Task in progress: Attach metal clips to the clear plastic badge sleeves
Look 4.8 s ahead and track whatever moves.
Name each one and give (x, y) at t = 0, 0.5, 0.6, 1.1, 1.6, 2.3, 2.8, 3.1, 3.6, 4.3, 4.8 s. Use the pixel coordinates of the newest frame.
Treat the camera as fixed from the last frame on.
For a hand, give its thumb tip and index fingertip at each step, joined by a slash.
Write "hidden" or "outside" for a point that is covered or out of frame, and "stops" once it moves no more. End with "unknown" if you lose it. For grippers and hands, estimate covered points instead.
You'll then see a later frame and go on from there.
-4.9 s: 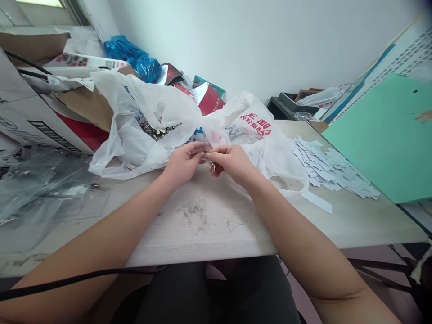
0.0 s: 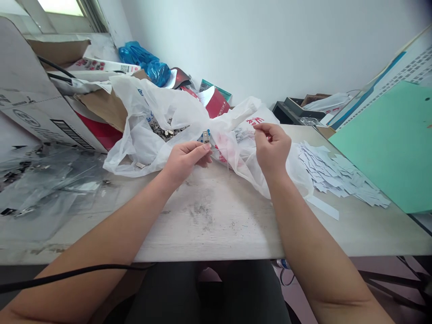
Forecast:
metal badge clip: (205, 138) (179, 131) (150, 119) hidden hidden hidden hidden hidden hidden hidden hidden
clear plastic badge sleeve: (209, 153) (183, 147) (158, 142) hidden hidden hidden hidden hidden hidden hidden hidden
metal badge clip: hidden hidden hidden hidden hidden (177, 113) (210, 150) (214, 150) (221, 152) (222, 150) (225, 151)
clear plastic badge sleeve: hidden hidden hidden hidden (250, 132) (243, 136) (207, 160) (208, 161) (213, 156) stops
left hand: (215, 146)/(210, 156) (184, 134)/(183, 143) (159, 131)/(155, 141) (45, 149)/(29, 158) (176, 134)/(178, 139) (180, 104)/(169, 107) (214, 142)/(209, 144) (215, 143)/(213, 147) (220, 156)/(217, 150) (222, 157)/(214, 147) (224, 159)/(217, 149)
right hand: (257, 134)/(250, 131) (245, 143)/(244, 135) (244, 143)/(245, 135) (242, 144)/(252, 136) (257, 128)/(266, 125) (250, 129)/(257, 129) (211, 169)/(214, 170) (215, 161)/(222, 160) (221, 149)/(218, 143) (221, 143)/(222, 149) (225, 135)/(222, 147)

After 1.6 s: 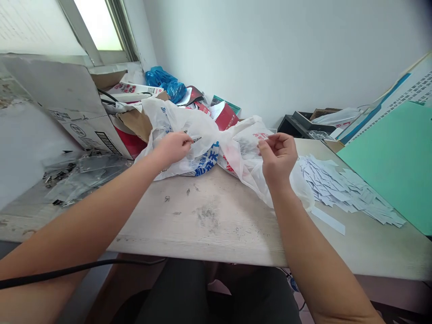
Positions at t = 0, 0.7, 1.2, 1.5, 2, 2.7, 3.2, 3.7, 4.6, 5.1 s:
metal badge clip: hidden (192, 128) (219, 160) (222, 160) (228, 162) (230, 160) (232, 161) (230, 162) (229, 159) (243, 151)
clear plastic badge sleeve: (255, 146) (248, 149) (215, 169) (216, 170) (221, 165) stops
left hand: (190, 145)/(191, 149) (195, 120)/(186, 122) (223, 153)/(218, 155) (223, 154)/(222, 157) (228, 165)/(225, 160) (229, 166)/(223, 157) (231, 169)/(225, 160) (231, 169)/(225, 160) (231, 166)/(223, 157) (225, 160)/(217, 152)
right hand: (261, 143)/(269, 140) (254, 144)/(261, 144) (219, 177)/(221, 177) (223, 170)/(230, 169) (229, 160)/(227, 154) (228, 155)/(230, 159) (233, 147)/(230, 158) (230, 149)/(230, 161) (228, 151)/(226, 156) (249, 138)/(242, 147)

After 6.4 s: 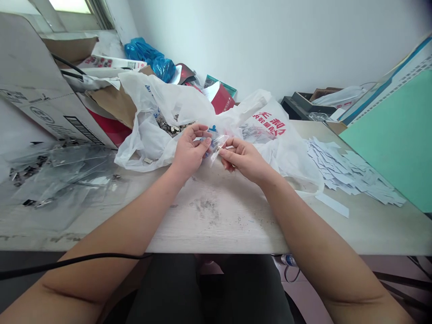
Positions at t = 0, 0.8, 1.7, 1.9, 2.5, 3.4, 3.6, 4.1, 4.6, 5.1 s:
metal badge clip: (220, 148) (228, 157) (234, 152) (238, 154) (232, 155) stops
clear plastic badge sleeve: (211, 147) (213, 143) (223, 147) (227, 150) (220, 151) (223, 149) (224, 149) (223, 148) stops
left hand: (214, 141)/(206, 131) (210, 137)/(205, 136) (228, 148)/(233, 143) (232, 162)/(237, 148) (228, 161)/(234, 150) (227, 160)/(234, 143) (227, 161)/(233, 143) (228, 161)/(234, 141) (225, 158)/(233, 138) (219, 156)/(234, 142)
right hand: (216, 149)/(220, 154) (217, 145)/(219, 150) (224, 131)/(224, 145) (229, 125)/(230, 147) (222, 143)/(222, 150) (223, 147)/(230, 149) (224, 150)/(230, 149) (226, 148)/(232, 147) (225, 144)/(228, 145) (224, 140)/(229, 146)

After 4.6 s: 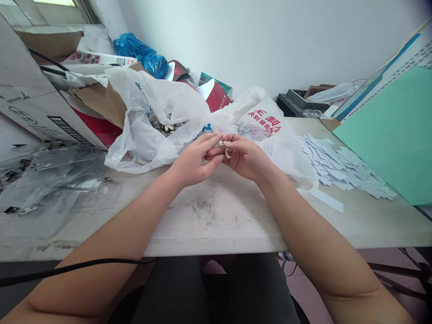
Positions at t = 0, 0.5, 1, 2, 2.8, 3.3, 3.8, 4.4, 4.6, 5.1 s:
clear plastic badge sleeve: (217, 148) (219, 145) (226, 139) hidden hidden hidden hidden hidden hidden hidden
metal badge clip: hidden hidden hidden hidden (184, 122) (173, 119) (214, 143) (217, 146) (217, 146) (244, 128)
clear plastic badge sleeve: hidden hidden hidden hidden (256, 124) (242, 132) (212, 158) (214, 173) (215, 173) (211, 146)
left hand: (220, 157)/(228, 136) (214, 155)/(229, 140) (219, 158)/(230, 137) (45, 110)/(38, 128) (186, 129)/(181, 128) (173, 112)/(173, 113) (220, 141)/(210, 145) (220, 143)/(218, 150) (219, 144)/(218, 149) (217, 152)/(208, 137)
right hand: (220, 143)/(223, 144) (219, 139)/(224, 145) (217, 144)/(225, 144) (249, 137)/(248, 134) (270, 118)/(260, 120) (254, 125)/(244, 129) (213, 152)/(215, 156) (217, 150)/(209, 141) (219, 150)/(210, 144) (246, 126)/(238, 127)

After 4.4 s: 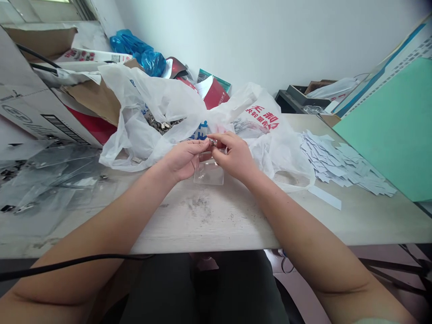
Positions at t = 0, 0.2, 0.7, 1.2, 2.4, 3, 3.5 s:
metal badge clip: (212, 143) (212, 143) (238, 125) (214, 145) (218, 145) (223, 148) (224, 145)
clear plastic badge sleeve: (209, 171) (210, 170) (206, 143) (207, 149) (212, 143) stops
left hand: (215, 140)/(213, 148) (214, 141)/(213, 146) (213, 149)/(203, 134) (213, 147)/(212, 144) (202, 151)/(214, 132) (215, 155)/(224, 132) (214, 154)/(222, 133)
right hand: (212, 148)/(205, 139) (214, 147)/(205, 142) (240, 122)/(233, 123) (213, 144)/(216, 153) (209, 132)/(226, 139) (215, 126)/(227, 136) (221, 141)/(231, 135)

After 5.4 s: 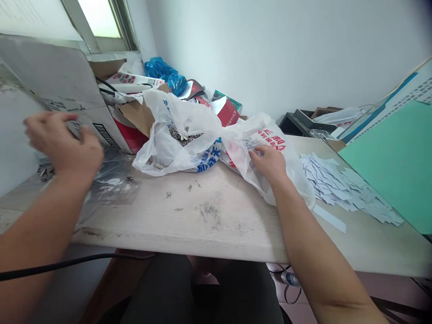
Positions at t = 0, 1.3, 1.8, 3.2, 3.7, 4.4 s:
metal badge clip: hidden (188, 128) (222, 156) (225, 155) (246, 143) (229, 154)
clear plastic badge sleeve: hidden (266, 140) (220, 171) (226, 192) (216, 197) (218, 154)
left hand: (177, 132)/(173, 129) (187, 122)/(186, 129) (224, 150)/(220, 155) (224, 160)/(223, 152) (228, 195)/(220, 183) (227, 150)/(212, 149)
right hand: (251, 153)/(251, 154) (278, 133)/(266, 139) (221, 163)/(223, 167) (226, 161)/(226, 164) (245, 144)/(247, 149) (225, 157)/(231, 161)

